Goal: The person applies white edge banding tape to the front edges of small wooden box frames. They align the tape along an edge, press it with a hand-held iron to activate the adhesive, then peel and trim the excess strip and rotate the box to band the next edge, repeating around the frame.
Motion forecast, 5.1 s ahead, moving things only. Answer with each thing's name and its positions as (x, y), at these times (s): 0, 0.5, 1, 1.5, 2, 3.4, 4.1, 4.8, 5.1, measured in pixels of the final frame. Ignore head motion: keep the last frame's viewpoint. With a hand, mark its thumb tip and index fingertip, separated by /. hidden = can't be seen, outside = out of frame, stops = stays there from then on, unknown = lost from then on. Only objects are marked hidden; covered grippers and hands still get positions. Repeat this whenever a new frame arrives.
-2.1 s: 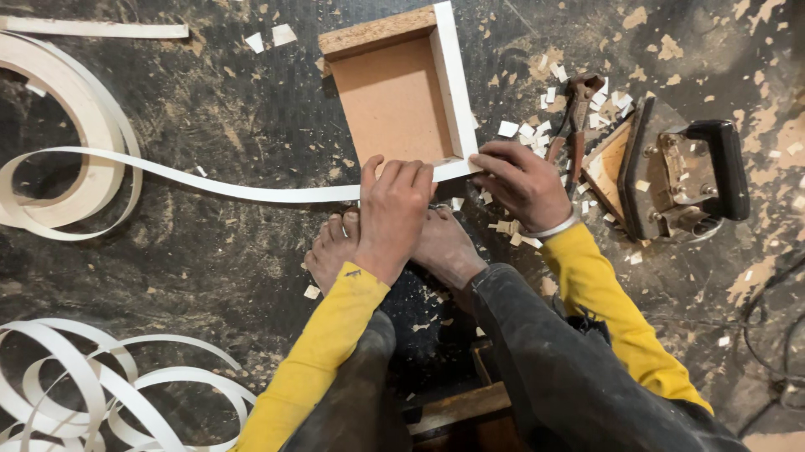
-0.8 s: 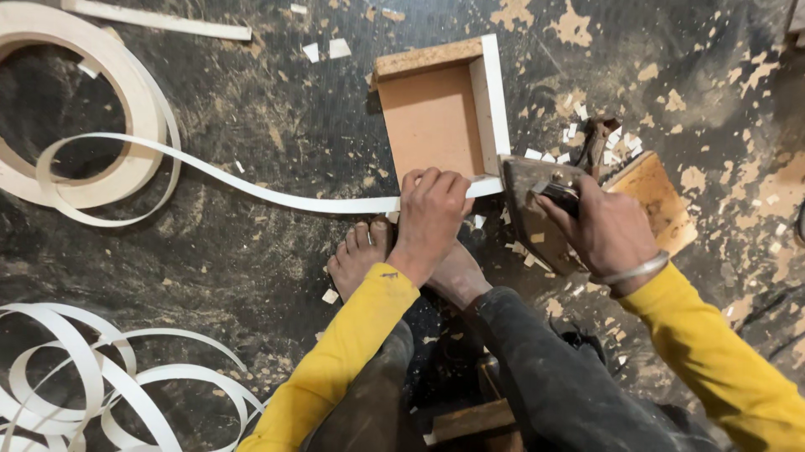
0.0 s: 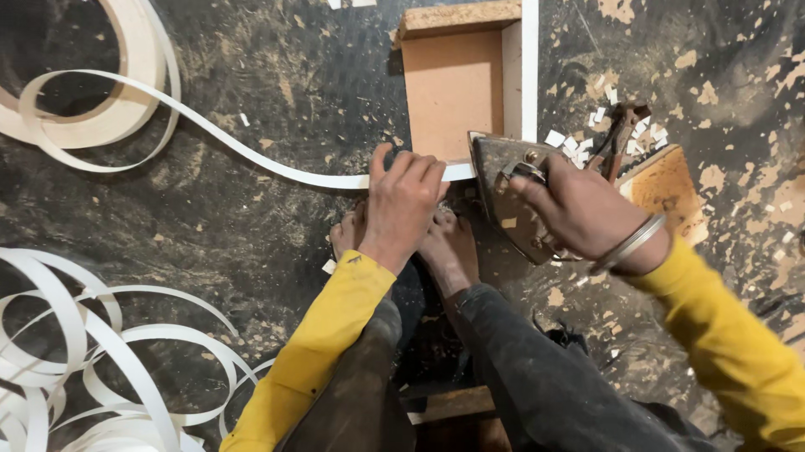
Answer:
old iron with black handle: (522, 195) (545, 194) (532, 184) (489, 184) (476, 180) (578, 171) (683, 214) (691, 233) (691, 233)
white edge banding strip from roll: (289, 173) (295, 175) (290, 172) (268, 165) (251, 166) (258, 190) (281, 181) (274, 149) (269, 145)
left hand: (444, 183)/(441, 166) (445, 184)/(442, 167) (445, 184)/(441, 165) (420, 189)/(415, 168) (394, 190)/(384, 172) (382, 194)/(357, 179) (439, 187)/(441, 162) (417, 106)/(408, 109) (421, 98)/(409, 111)
right hand: (519, 186)/(547, 189) (616, 136)/(550, 185) (529, 183)/(552, 176) (471, 182)/(505, 174) (451, 184)/(493, 175) (563, 153)/(579, 144) (466, 205)/(459, 170) (439, 135)/(453, 90) (464, 127)/(507, 79)

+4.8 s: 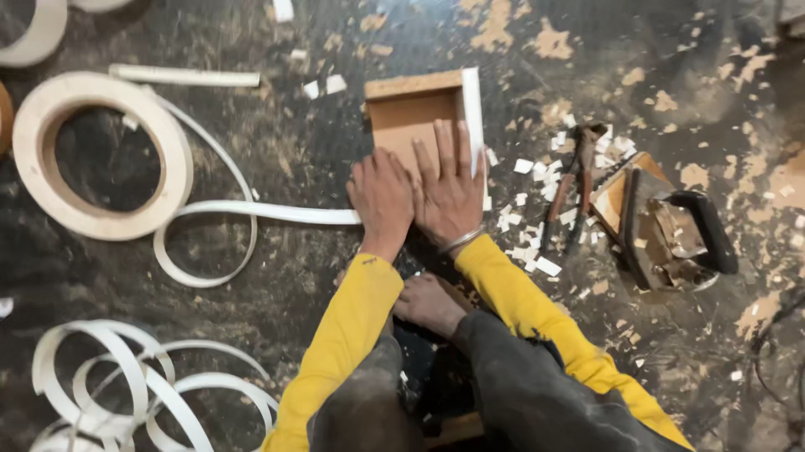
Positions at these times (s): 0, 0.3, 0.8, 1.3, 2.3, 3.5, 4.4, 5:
small wooden box frame: (423, 132) (425, 137) (429, 142) (431, 135) (436, 144) (437, 142) (420, 134) (448, 168)
white edge banding strip from roll: (283, 212) (279, 211) (283, 207) (276, 203) (261, 233) (252, 263) (219, 200) (219, 200)
left hand: (398, 157)/(392, 161) (399, 150)/(393, 162) (396, 145)/(399, 159) (383, 150)/(391, 162) (393, 213)/(383, 207) (369, 183)/(370, 184) (417, 167)/(405, 169) (458, 248)/(466, 217)
right hand: (421, 179)/(424, 140) (440, 169)/(468, 123) (562, 141)/(543, 121) (400, 185)/(404, 166) (415, 248)/(399, 212) (412, 245)/(399, 207) (405, 266)/(392, 258) (601, 218)/(616, 207)

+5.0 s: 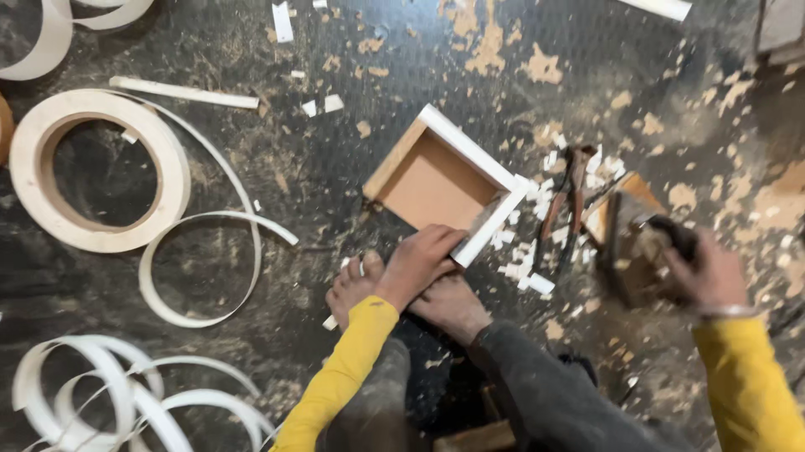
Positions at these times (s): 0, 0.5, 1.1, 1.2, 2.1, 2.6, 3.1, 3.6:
small wooden box frame: (443, 186) (466, 180) (469, 178) (470, 178) (433, 186) (416, 168) stops
old iron with black handle: (648, 251) (545, 244) (557, 207) (553, 205) (647, 253) stops
left hand: (452, 265)/(460, 234) (407, 189)/(396, 147) (414, 195)/(403, 151) (414, 195)/(404, 151) (407, 131)/(431, 103) (429, 188)/(411, 169) (409, 180)/(393, 201) (369, 172)/(367, 195)
right hand: (592, 237)/(606, 226) (555, 232)/(574, 212) (567, 202)/(588, 198) (565, 197)/(588, 188) (651, 240)/(682, 227) (442, 193)/(474, 164) stops

